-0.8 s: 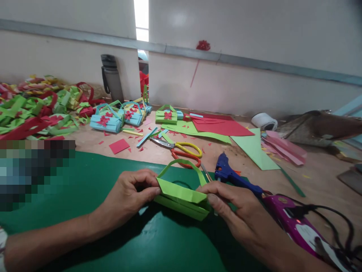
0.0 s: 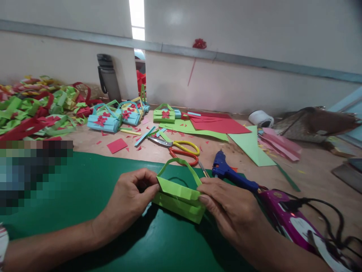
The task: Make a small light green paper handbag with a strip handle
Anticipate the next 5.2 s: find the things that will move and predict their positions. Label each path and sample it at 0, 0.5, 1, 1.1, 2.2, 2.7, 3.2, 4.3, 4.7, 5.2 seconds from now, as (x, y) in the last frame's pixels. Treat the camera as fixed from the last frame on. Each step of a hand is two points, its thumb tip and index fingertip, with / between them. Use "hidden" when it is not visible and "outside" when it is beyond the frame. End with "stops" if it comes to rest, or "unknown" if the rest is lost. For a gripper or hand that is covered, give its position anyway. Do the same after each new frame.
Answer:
light green paper handbag: (179, 199) (181, 198) (179, 198) (179, 198) (177, 198) (177, 198) (176, 201) (177, 201) (178, 199) (178, 221)
left hand: (159, 184)/(158, 189) (161, 185)/(157, 189) (160, 185)/(156, 189) (160, 185)/(157, 189) (158, 194)/(159, 205) (159, 196)/(158, 211) unknown
right hand: (203, 197)/(196, 197) (205, 195)/(194, 191) (205, 202)/(191, 189) (202, 200)/(190, 189) (199, 197)/(190, 192) (204, 200)/(190, 191) (210, 212)/(190, 196) (202, 197)/(187, 188) (208, 190)/(189, 186) (200, 189)/(186, 176)

